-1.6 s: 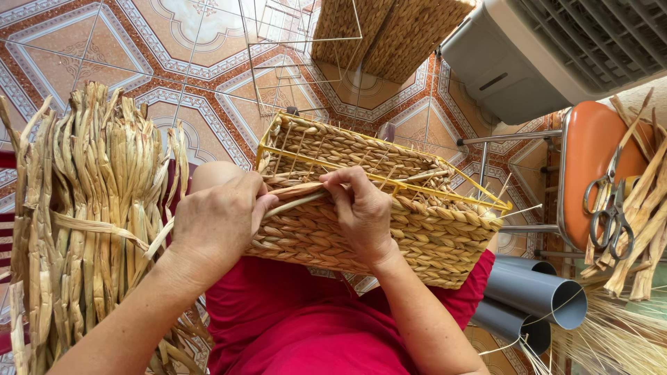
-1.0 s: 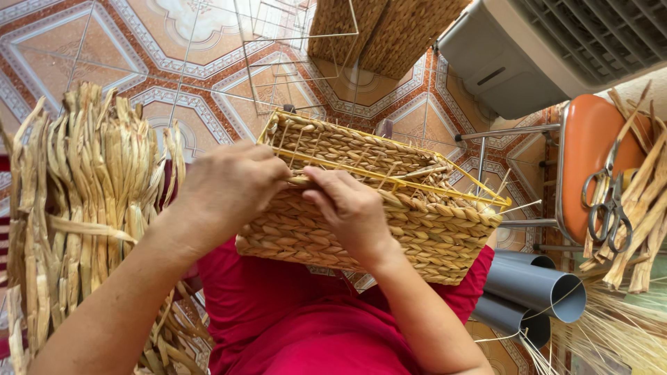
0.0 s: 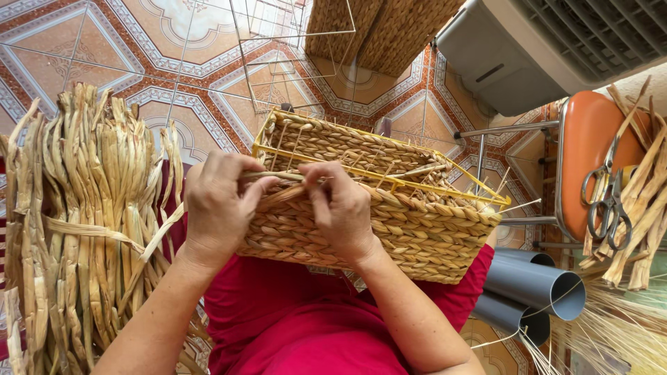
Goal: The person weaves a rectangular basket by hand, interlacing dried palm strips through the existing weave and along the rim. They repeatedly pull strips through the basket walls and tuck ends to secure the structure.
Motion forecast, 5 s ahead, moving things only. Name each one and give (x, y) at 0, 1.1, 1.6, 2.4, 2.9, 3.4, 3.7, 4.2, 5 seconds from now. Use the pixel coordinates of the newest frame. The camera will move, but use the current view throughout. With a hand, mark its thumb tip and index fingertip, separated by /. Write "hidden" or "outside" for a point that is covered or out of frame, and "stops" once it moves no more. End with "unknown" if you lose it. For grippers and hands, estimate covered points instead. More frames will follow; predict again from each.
rectangular woven basket with yellow wire rim: (373, 198) (379, 205) (390, 194) (386, 202) (379, 209) stops
long pale dried palm strip: hidden hidden hidden outside (131, 242) (130, 224) (127, 223) (127, 239) (122, 269)
short brown dried palm strip: (281, 194) (228, 266) (228, 266) (228, 266) (294, 219) (294, 216) (295, 214) (295, 211) (165, 221)
left hand: (271, 177)/(255, 167) (268, 224)/(264, 198) (52, 213)/(5, 212) outside (299, 204)/(297, 195) (305, 208)/(300, 193) (305, 208)/(301, 198) (274, 220)/(287, 199) (290, 200)/(291, 187)
right hand: (308, 175)/(309, 172) (491, 206)/(480, 190) (484, 187)/(477, 174) (503, 226)/(504, 217) (319, 208)/(319, 187) (324, 222)/(328, 215) (317, 207)/(320, 206) (336, 180)/(330, 178) (311, 195)/(307, 190)

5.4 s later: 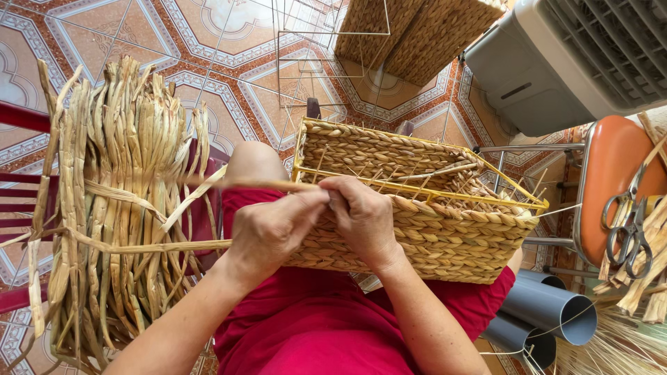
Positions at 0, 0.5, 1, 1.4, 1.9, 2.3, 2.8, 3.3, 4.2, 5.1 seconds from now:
long pale dried palm strip: (162, 247) (152, 241) (165, 190) (222, 183) (183, 199) (179, 223) (173, 252) (239, 239) (239, 235) (235, 240)
short brown dried palm strip: (255, 184) (220, 202) (166, 244) (172, 255) (287, 225) (248, 192) (195, 147) (280, 85) (349, 173) (185, 186)
left hand: (322, 210)/(317, 193) (301, 220)/(300, 195) (299, 206)/(291, 193) (308, 186)/(311, 185) (285, 198)/(281, 185) (280, 218)/(299, 186) (293, 214)/(275, 201) (274, 181)/(287, 170) (278, 180)/(277, 166) (151, 182)/(149, 186)
right hand: (332, 188)/(328, 180) (341, 183)/(349, 174) (315, 192)/(315, 182) (332, 188)/(332, 174) (310, 193)/(308, 186) (326, 180)/(326, 174) (304, 188)/(304, 180) (313, 208)/(303, 180) (424, 230)/(414, 223) (318, 210)/(320, 169)

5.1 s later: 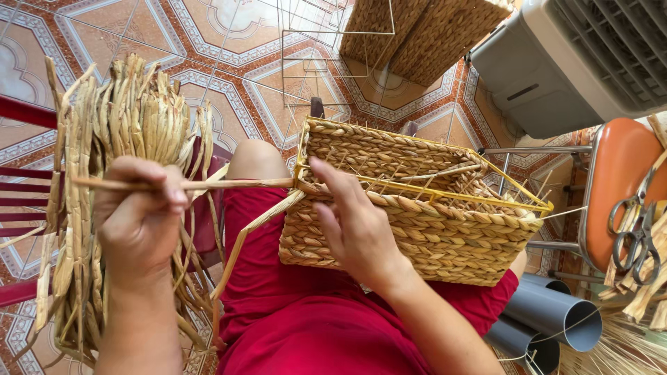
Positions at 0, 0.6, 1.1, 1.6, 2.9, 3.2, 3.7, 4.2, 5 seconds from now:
rectangular woven basket with yellow wire rim: (409, 203) (404, 202) (408, 204) (428, 215) (427, 252) (421, 252) (411, 245) (403, 241) (396, 238)
long pale dried palm strip: (242, 237) (282, 207) (269, 194) (251, 177) (398, 300) (404, 314) (434, 331) (458, 350) (336, 285)
short brown dried palm strip: (193, 184) (227, 158) (267, 168) (314, 181) (423, 321) (424, 337) outside outside outside
left hand: (160, 179)/(158, 182) (293, 213)/(278, 179) (284, 189)/(275, 175) (256, 125)/(263, 118) (358, 246)/(354, 212) (343, 258)/(339, 226) (460, 315)/(473, 296) (498, 314)/(509, 306) (413, 329)/(423, 275)
right hand: (324, 208)/(326, 167) (303, 183)/(283, 143) (295, 185)/(287, 151) (368, 193)/(365, 181) (503, 283)/(512, 277) (502, 287)/(513, 281) (490, 290)/(508, 285) (508, 284)/(513, 275) (491, 279)/(499, 277)

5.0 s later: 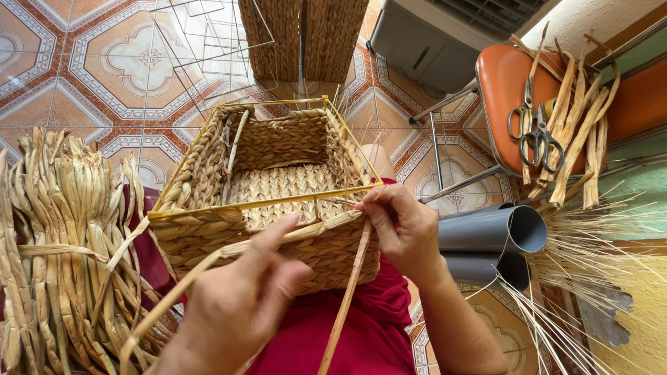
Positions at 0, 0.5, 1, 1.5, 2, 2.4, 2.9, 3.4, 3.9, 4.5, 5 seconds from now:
rectangular woven basket with yellow wire rim: (269, 198) (265, 202) (265, 201) (267, 199) (267, 202) (267, 200) (270, 201) (270, 202) (270, 204) (272, 208) (276, 209)
long pale dried palm strip: (224, 253) (128, 329) (185, 322) (186, 338) (164, 317) (213, 267) (207, 252) (323, 292) (343, 297) (352, 173) (310, 216)
short brown dried palm strip: (347, 297) (284, 255) (365, 247) (243, 251) (267, 258) (287, 264) (311, 271) (312, 275) stops
left hand: (294, 265)/(292, 218) (300, 214)/(321, 232) (349, 235)/(350, 225) (320, 248)/(324, 215) (307, 272)/(319, 244) (301, 244)/(302, 223) (300, 234)/(287, 188) (330, 233)/(332, 218) (332, 234)/(332, 212) (314, 241)/(318, 219) (307, 243)/(289, 232)
right hand: (367, 205)/(370, 200) (353, 223)/(352, 204) (365, 208)/(360, 201) (352, 206)/(351, 202) (336, 224)/(331, 210) (342, 208)/(343, 199) (349, 228)/(335, 205) (347, 167)/(329, 159) (332, 201)/(309, 198) (344, 118)/(341, 122) (303, 215)/(295, 217)

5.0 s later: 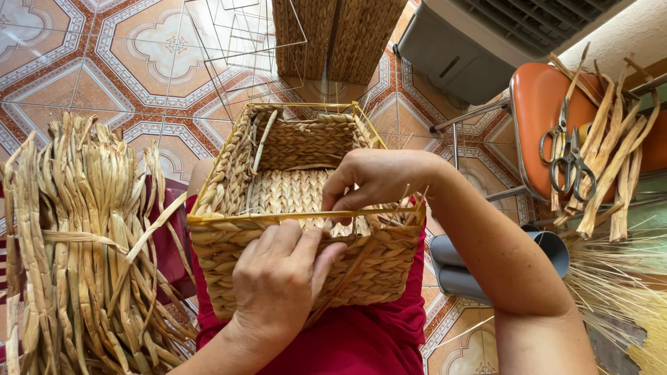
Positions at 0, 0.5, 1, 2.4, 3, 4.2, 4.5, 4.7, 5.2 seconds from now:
rectangular woven basket with yellow wire rim: (306, 208) (304, 204) (305, 205) (302, 212) (304, 210) (299, 204) (298, 203) (297, 202) (291, 207)
long pale dried palm strip: (339, 219) (278, 188) (271, 168) (529, 239) (472, 220) (400, 322) (411, 318) (424, 317) (432, 328)
short brown dried palm strip: (344, 279) (344, 279) (344, 279) (344, 279) hidden hidden hidden hidden (372, 223)
left hand: (336, 247)/(318, 234) (316, 250)/(305, 229) (347, 235)/(335, 234) (339, 284)/(328, 281) (345, 247)/(332, 241) (332, 226)/(330, 223) (337, 227)/(335, 221) (356, 229)/(351, 219) (354, 230)/(349, 222)
right hand: (333, 217)/(323, 218) (357, 209)/(332, 205) (363, 191)/(341, 180) (433, 219)/(413, 223) (464, 217)/(438, 220) (373, 176)/(352, 168) (367, 215)/(354, 209) (374, 201)/(360, 200) (394, 235)/(364, 208)

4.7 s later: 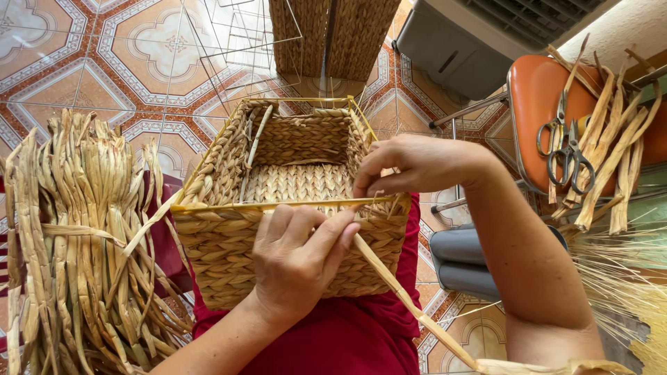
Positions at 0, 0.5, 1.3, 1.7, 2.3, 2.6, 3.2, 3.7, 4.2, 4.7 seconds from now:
long pale dried palm strip: (417, 312) (425, 324) (358, 235) (414, 275) (480, 274) (502, 244) (400, 227) (444, 285) (425, 295) (432, 284)
short brown dried palm strip: hidden (366, 220) (369, 222) (395, 235) (398, 255) (400, 265) (384, 254) (409, 216) (410, 215) (402, 219)
left hand: (350, 226)/(344, 215) (349, 227)/(343, 219) (341, 229)/(346, 215) (349, 232)/(363, 221) (357, 228)/(366, 217) (368, 220)/(363, 218) (367, 213)/(371, 209) (379, 226)/(381, 220) (394, 228)/(389, 216) (377, 212)/(376, 167)
right hand: (369, 198)/(355, 197) (388, 231)/(358, 204) (387, 277)/(366, 244) (424, 279)/(430, 248) (389, 225)/(383, 209) (403, 249)/(399, 242) (409, 274)/(425, 230) (441, 214)/(423, 199) (409, 233)/(424, 205) (419, 219)/(421, 218)

